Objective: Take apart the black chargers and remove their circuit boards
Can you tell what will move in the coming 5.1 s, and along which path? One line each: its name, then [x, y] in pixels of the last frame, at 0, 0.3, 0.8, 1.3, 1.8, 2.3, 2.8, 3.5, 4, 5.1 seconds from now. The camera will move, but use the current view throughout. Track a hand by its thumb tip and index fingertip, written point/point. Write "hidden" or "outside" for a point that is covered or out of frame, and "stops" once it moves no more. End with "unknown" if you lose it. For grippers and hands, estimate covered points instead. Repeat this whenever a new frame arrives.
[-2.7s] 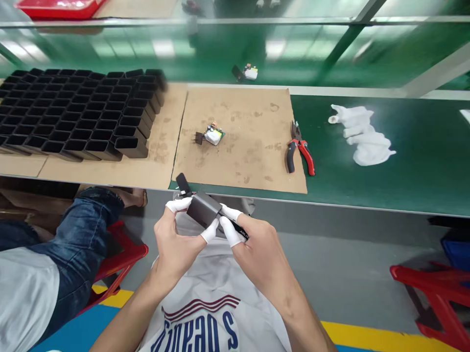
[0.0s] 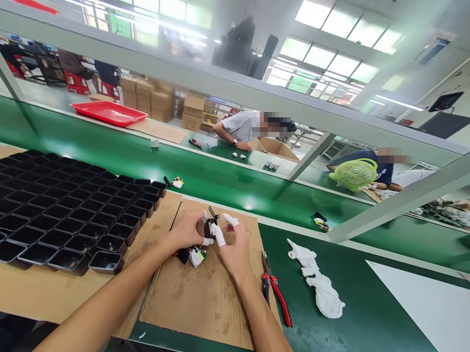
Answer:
black charger with plug cap: [210, 227] [211, 237] [205, 232] [201, 229] [199, 228] [198, 228] [194, 213] [192, 217] [198, 219] [193, 221]
left hand: [208, 241]/[205, 229] [209, 249]/[208, 235] [206, 240]/[204, 228] [206, 241]/[203, 228] [205, 240]/[202, 228] [203, 240]/[201, 227] [200, 204]/[198, 200] [200, 207]/[197, 204] [208, 215]/[206, 211] [196, 203]/[194, 201]
right hand: [218, 228]/[219, 215] [220, 229]/[213, 225] [216, 237]/[208, 228] [212, 236]/[206, 231] [213, 234]/[208, 234] [212, 236]/[207, 236] [214, 219]/[208, 222] [211, 217]/[206, 214] [208, 221]/[203, 216] [201, 219]/[202, 223]

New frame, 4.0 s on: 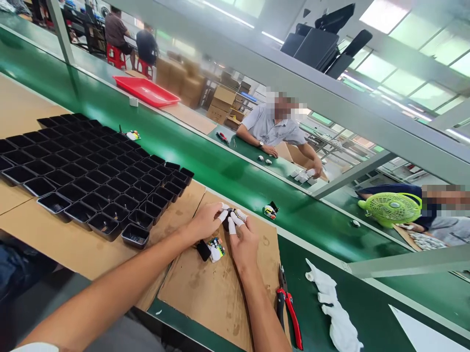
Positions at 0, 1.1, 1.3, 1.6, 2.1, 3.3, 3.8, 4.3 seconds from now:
black charger with plug cap: [229, 219] [227, 221] [245, 219] [274, 225] [234, 219] [179, 167] stops
green circuit board with black plug cap: [271, 210] [271, 210] [271, 210] [271, 210] [271, 210] hidden [209, 157] [297, 253]
left hand: [230, 215]/[228, 211] [219, 200]/[216, 197] [219, 201]/[217, 197] [219, 203]/[216, 200] [217, 200]/[216, 206] [221, 196]/[219, 206] [225, 188]/[220, 196] [234, 232]/[228, 232]
right hand: [230, 221]/[226, 215] [224, 218]/[224, 222] [250, 213]/[246, 214] [271, 219]/[261, 216] [224, 224]/[225, 220] unknown

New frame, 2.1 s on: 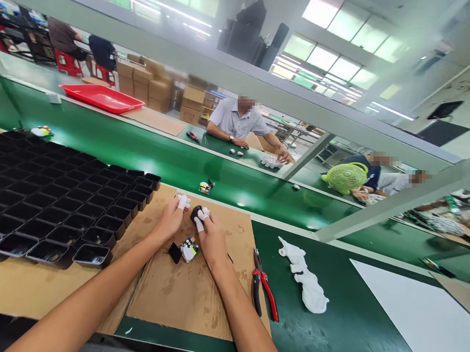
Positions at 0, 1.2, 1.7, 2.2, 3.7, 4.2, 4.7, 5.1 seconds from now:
black charger with plug cap: [198, 214] [130, 173] stops
green circuit board with black plug cap: [206, 186] hidden [169, 158] [254, 235] hidden hidden [210, 281] [220, 280]
left hand: [188, 200]/[189, 205] [190, 195]/[191, 205] [192, 186]/[189, 195] [206, 228]/[200, 229] unknown

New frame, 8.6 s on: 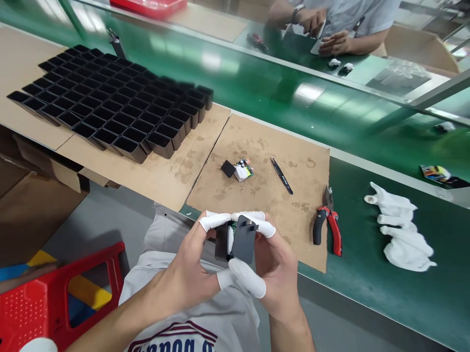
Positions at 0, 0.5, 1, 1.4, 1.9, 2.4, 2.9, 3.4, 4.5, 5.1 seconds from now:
black charger shell: [223, 242] [229, 259] [228, 264] [227, 263] [224, 261] [229, 264] [228, 265] [227, 263] [227, 263] [232, 259]
green circuit board with black plug cap: [239, 242] [267, 274] [262, 278] [259, 277] [255, 273] [270, 296] [263, 286] [256, 280] [249, 276] [247, 262]
left hand: [245, 265]/[235, 221] [233, 278]/[236, 233] [234, 284]/[240, 239] [230, 279]/[239, 237] [227, 279]/[235, 236] [223, 274]/[237, 239] [224, 279]/[242, 241] [226, 279]/[240, 239] [226, 278]/[240, 240] [239, 275]/[243, 234]
right hand: [221, 260]/[234, 222] [275, 342]/[270, 246] [248, 332]/[268, 255] [243, 307]/[268, 254] [238, 311]/[257, 249] [276, 302]/[271, 265] [268, 304]/[270, 258] [233, 306]/[258, 257] [235, 285]/[248, 249] [235, 262]/[250, 228]

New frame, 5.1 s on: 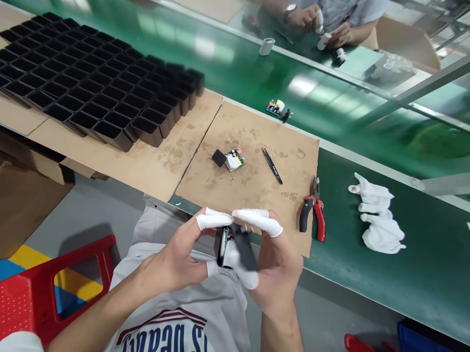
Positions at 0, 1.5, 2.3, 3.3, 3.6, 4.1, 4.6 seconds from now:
black charger shell: [222, 246] [256, 221] [252, 188] [236, 191] [237, 196] [238, 202] [240, 208]
green circuit board with black plug cap: [236, 248] [269, 198] hidden hidden [224, 172] [225, 176] [232, 183]
black tweezers: [272, 166] [272, 166] [277, 166] [277, 231] [279, 237] [261, 236] [260, 245]
left hand: [228, 261]/[233, 222] [252, 238]/[241, 208] [267, 202]/[246, 180] [242, 205]/[236, 185] [240, 208]/[233, 187] [239, 208]/[235, 188] [240, 213]/[240, 193]
right hand: [225, 250]/[240, 215] [273, 226]/[273, 216] [292, 171]/[289, 168] [261, 213]/[253, 199] [263, 216]/[255, 203] [254, 217]/[242, 218] [251, 224]/[236, 228]

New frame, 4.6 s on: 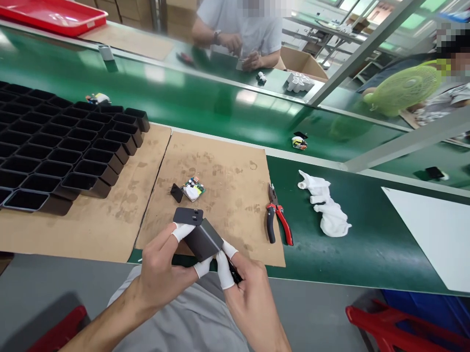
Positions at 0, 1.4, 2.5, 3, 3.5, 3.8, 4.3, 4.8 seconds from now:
black charger shell: [203, 240] [195, 214] [203, 221] [204, 221] [204, 220] [204, 221] [206, 224] [207, 227]
green circuit board with black plug cap: [189, 216] [180, 190] [212, 208] [213, 210] [212, 208] [212, 209] [215, 214] [215, 220]
black tweezers: [234, 271] [242, 197] [246, 203] stops
left hand: [205, 245]/[198, 226] [202, 223]/[190, 203] [201, 233]/[203, 219] [210, 234]/[211, 214] [197, 235]/[207, 222] [198, 236]/[202, 222] [203, 238]/[209, 222] [209, 241]/[215, 220]
right hand: [217, 255]/[206, 262] [238, 209]/[232, 201] [213, 230]/[209, 218] [211, 224]/[205, 216] [211, 240]/[210, 221] [213, 239]/[214, 223] [217, 238]/[220, 221] [222, 236]/[211, 222]

